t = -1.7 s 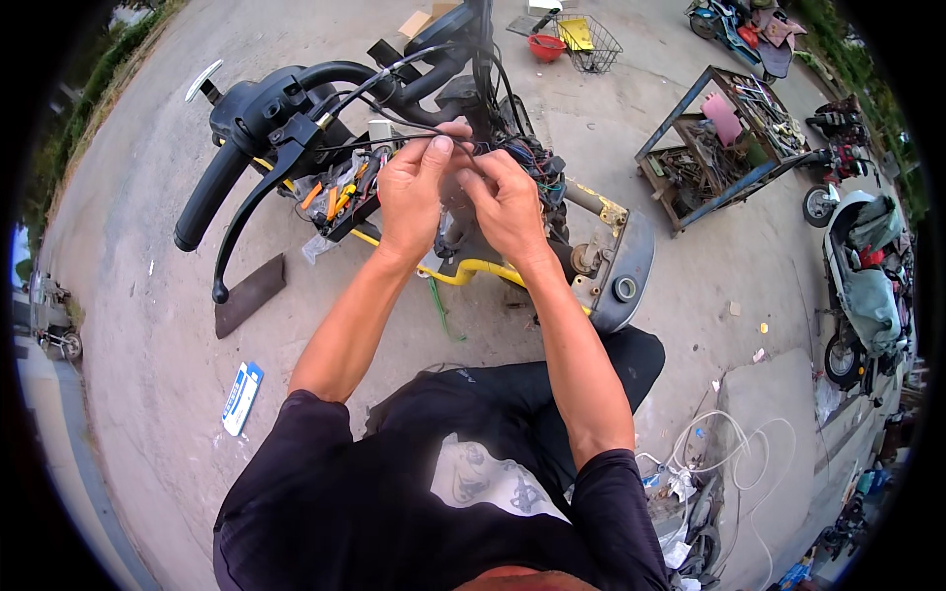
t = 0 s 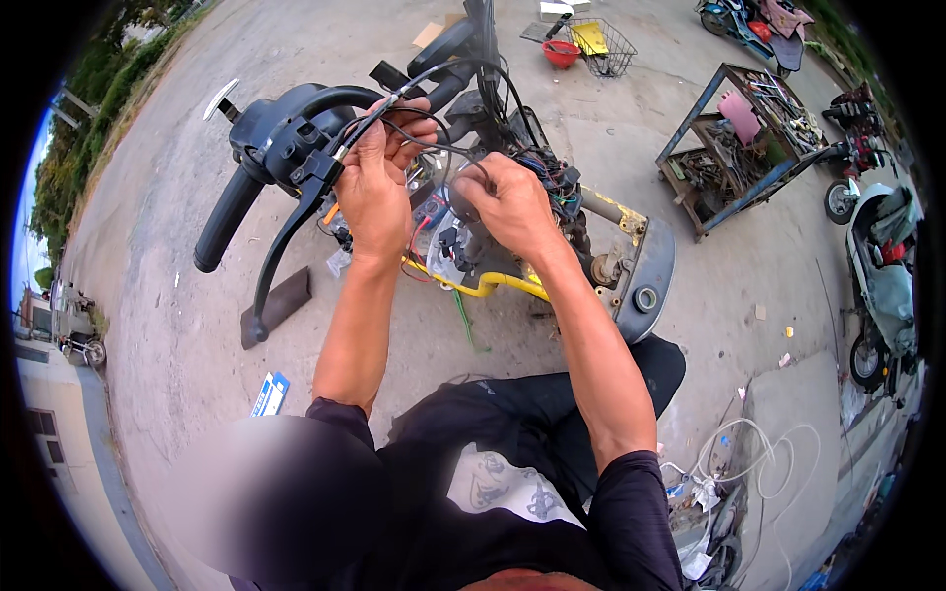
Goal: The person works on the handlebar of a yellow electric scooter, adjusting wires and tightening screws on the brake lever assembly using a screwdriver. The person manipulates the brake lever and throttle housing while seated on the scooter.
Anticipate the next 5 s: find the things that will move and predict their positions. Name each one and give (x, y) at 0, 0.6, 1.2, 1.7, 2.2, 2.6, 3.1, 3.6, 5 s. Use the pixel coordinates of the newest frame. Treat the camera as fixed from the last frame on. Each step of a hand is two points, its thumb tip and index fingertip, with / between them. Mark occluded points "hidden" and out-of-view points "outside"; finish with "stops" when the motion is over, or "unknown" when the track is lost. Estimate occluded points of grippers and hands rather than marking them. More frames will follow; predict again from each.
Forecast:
thin black wire with connector: (421, 143) (434, 146) (430, 154) (428, 164) (435, 170) (439, 176) (426, 172) (441, 166) (376, 225)
left hand: (369, 118)/(397, 100) (456, 156)/(447, 141) (477, 170)/(467, 156) (487, 174)/(461, 139) (495, 170)/(464, 149) (492, 164)/(463, 143) (488, 166)/(468, 148) (460, 250)/(453, 224) (377, 190)/(385, 167)
right hand: (461, 182)/(469, 171) (499, 185)/(500, 162) (498, 199)/(498, 185) (535, 179)/(544, 160) (520, 182)/(523, 180) (514, 153)/(512, 138) (603, 231)/(605, 215) (683, 326)/(680, 311) (700, 386)/(718, 378)

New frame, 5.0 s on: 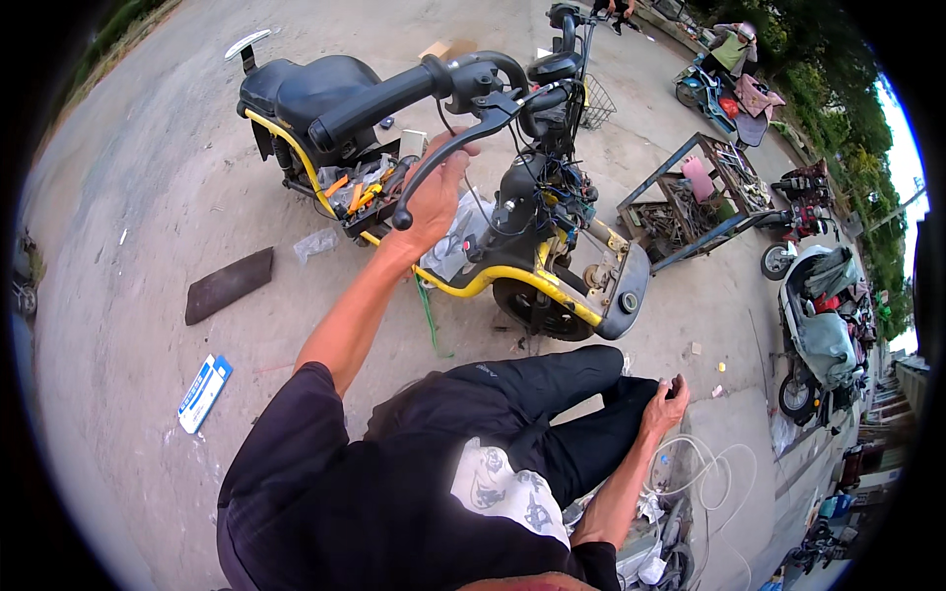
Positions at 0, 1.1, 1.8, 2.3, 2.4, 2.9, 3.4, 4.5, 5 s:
black scooter handlebar with brake lever: (470, 80) (465, 73) (434, 61) (423, 63) (413, 64) (419, 66) (460, 73) (447, 67) (447, 67)
left hand: (463, 155)/(466, 141) (471, 122)/(433, 43) (453, 107)/(414, 59) (456, 106)/(396, 54) (445, 109)/(383, 61) (454, 114)/(399, 70) (484, 124)/(444, 64) (461, 283)/(444, 244) (465, 296)/(460, 268)
right hand: (666, 382)/(681, 376) (620, 378)/(629, 371) (628, 385)/(632, 379) (621, 393)/(626, 389) (619, 393)/(623, 390) (568, 356)/(569, 353) (537, 347)/(542, 342) (531, 360)/(539, 354) (526, 365)/(534, 357)

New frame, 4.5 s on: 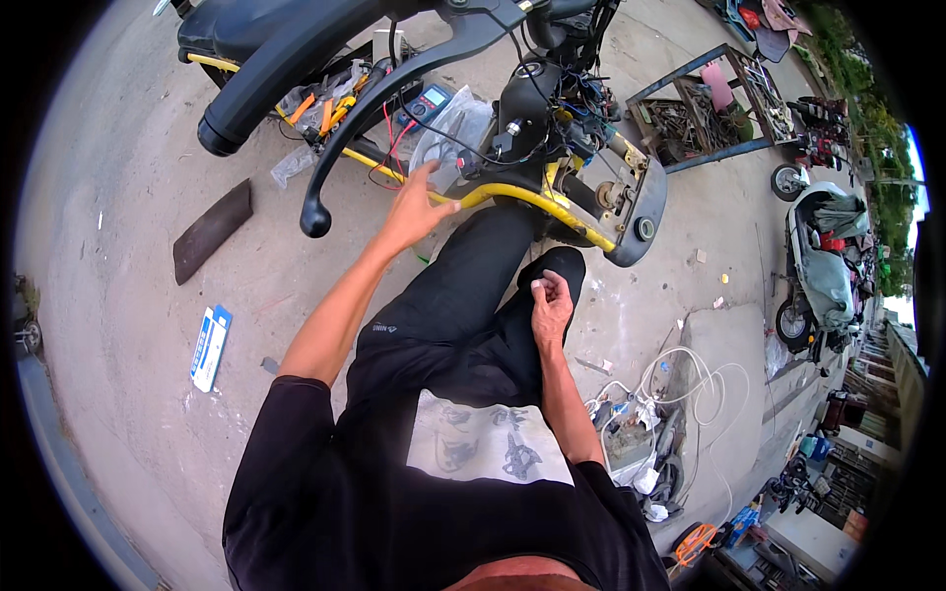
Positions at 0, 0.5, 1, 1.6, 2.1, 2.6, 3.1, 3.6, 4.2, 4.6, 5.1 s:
black switch housing with thick cable: hidden (455, 205) (458, 276) (575, 258) (546, 240) (498, 255) (464, 281) (441, 266) (438, 230) (390, 159) (408, 163)
left hand: (456, 207)/(433, 162) (461, 218)/(454, 185) (467, 272)/(475, 248) (532, 227)/(529, 196) (573, 118)/(579, 118) (534, 89)/(541, 99) (545, 73)/(543, 94) (555, 92)/(545, 94) (545, 77)/(526, 82) (405, 141)/(390, 111) (503, 53)/(506, 41)
right hand: (536, 282)/(544, 273) (531, 287)/(540, 277) (547, 245)/(539, 231) (599, 185)/(580, 161) (549, 207)/(559, 176) (501, 226)/(520, 176) (489, 206)/(495, 165) (487, 177)/(470, 163) (515, 145)/(490, 135) (524, 110)/(510, 116) (535, 102)/(512, 100)

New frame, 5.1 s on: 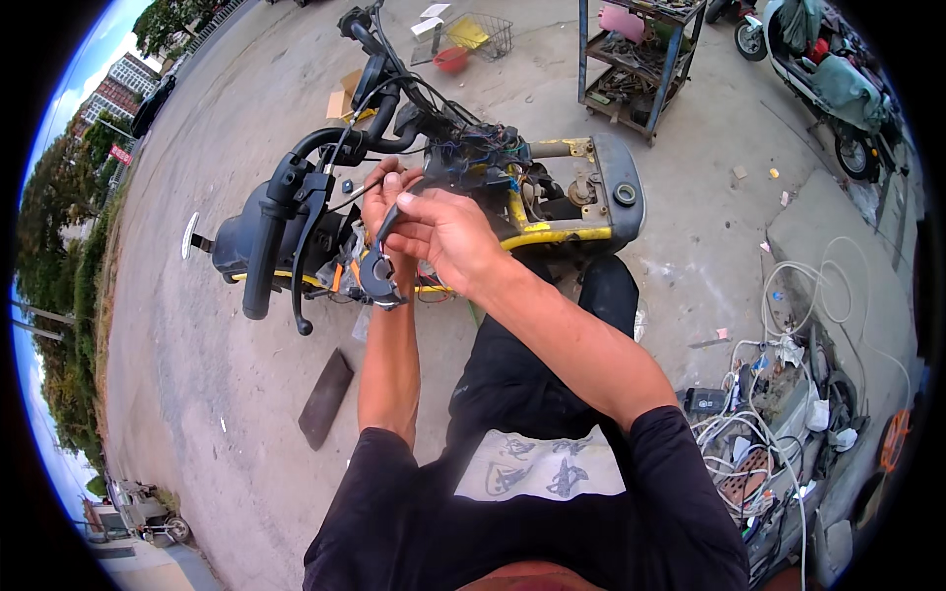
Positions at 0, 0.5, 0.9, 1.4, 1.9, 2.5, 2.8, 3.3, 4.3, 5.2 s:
black switch housing with thick cable: (378, 278) (383, 241) (374, 225) (374, 196) (351, 200) (292, 166) (292, 162) (283, 168) (295, 175) (282, 174)
left hand: (392, 171)/(395, 159) (363, 261)/(351, 235) (373, 250)/(361, 224) (324, 287)/(332, 277) (242, 198)/(265, 189) (272, 165)/(302, 156) (273, 159)/(302, 157) (266, 161)/(298, 155) (265, 173)/(295, 159) (282, 177)/(293, 154)
right hand: (404, 195)/(397, 202) (418, 178)/(407, 186) (388, 189)/(390, 182) (384, 172)/(386, 176) (352, 176)/(352, 175) (358, 172)/(338, 191) (320, 183)/(326, 193) (334, 193)/(333, 201) (341, 200)/(341, 195) (321, 192)/(333, 201)

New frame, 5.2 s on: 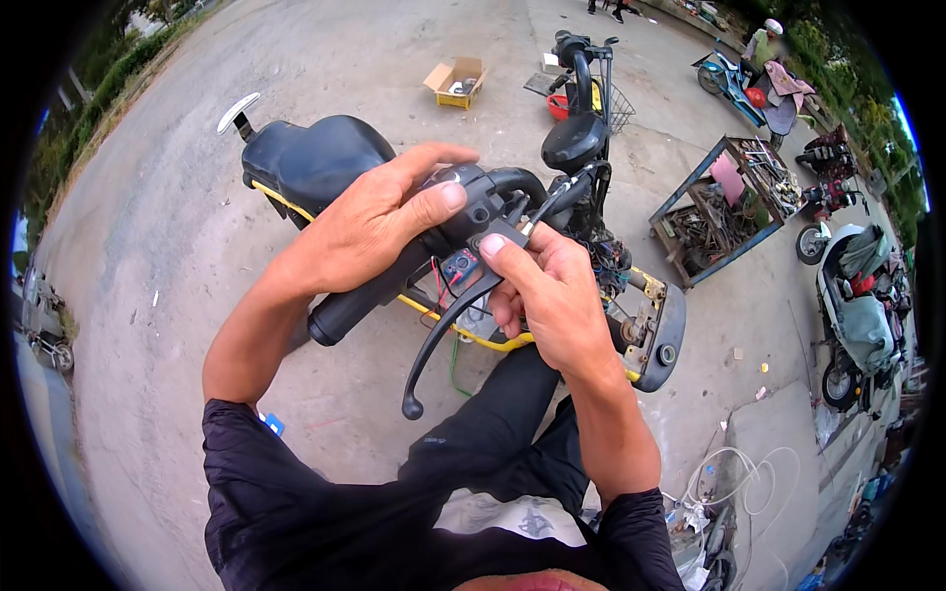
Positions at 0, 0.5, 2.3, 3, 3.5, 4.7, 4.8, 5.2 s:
black scooter handlebar with brake lever: (480, 204) (476, 199) (458, 209) (477, 201) (472, 195) (469, 196) (471, 199) (479, 196)
left hand: (462, 196)/(471, 164) (457, 228)/(460, 165) (418, 178)/(451, 161) (476, 234)/(465, 164) (464, 229)/(457, 169) (455, 184)/(467, 162) (459, 190)/(467, 167) (470, 205)/(474, 166)
right hand: (487, 241)/(481, 250) (485, 234)/(476, 247) (490, 268)/(470, 248) (491, 236)/(479, 256) (491, 231)/(474, 251) (468, 236)/(463, 248) stops

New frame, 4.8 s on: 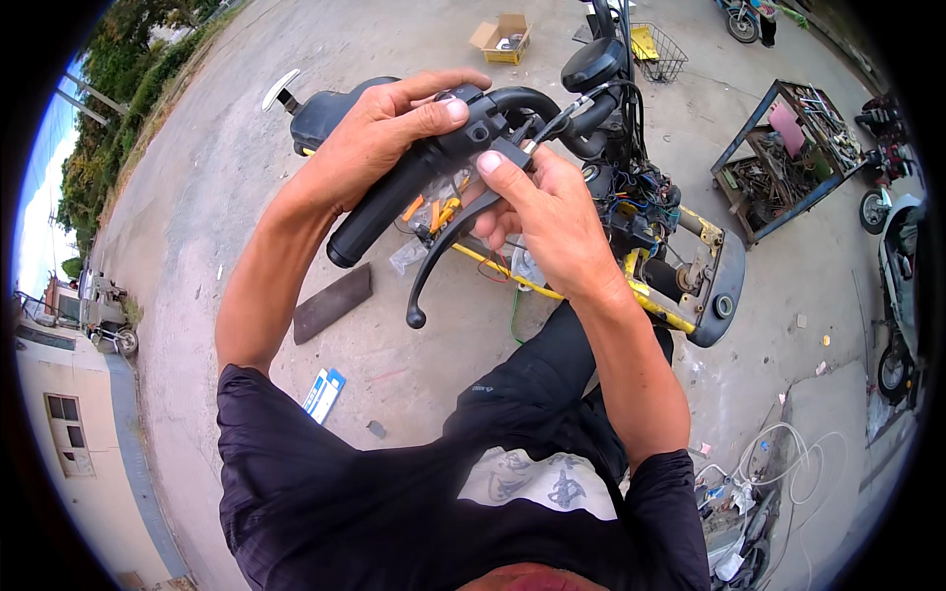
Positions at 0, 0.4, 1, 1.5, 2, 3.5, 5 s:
black scooter handlebar with brake lever: (482, 124) (495, 123) (464, 134) (431, 150) (361, 157) (544, 99) (391, 99)
black switch housing with thick cable: (458, 102) (454, 107) (442, 111) (433, 114) (413, 121) (471, 106) hidden
left hand: (462, 113)/(478, 96) (472, 123)/(484, 94) (465, 142)/(472, 94) (437, 132)/(457, 94) (416, 134)/(421, 101) (474, 81)/(510, 105) (485, 339)/(490, 334)
right hand: (483, 156)/(481, 171) (484, 154)/(485, 168) (476, 161)/(476, 173) (467, 164)/(475, 169) (454, 211)/(471, 158) (531, 156)/(498, 162) (625, 369)/(622, 361)

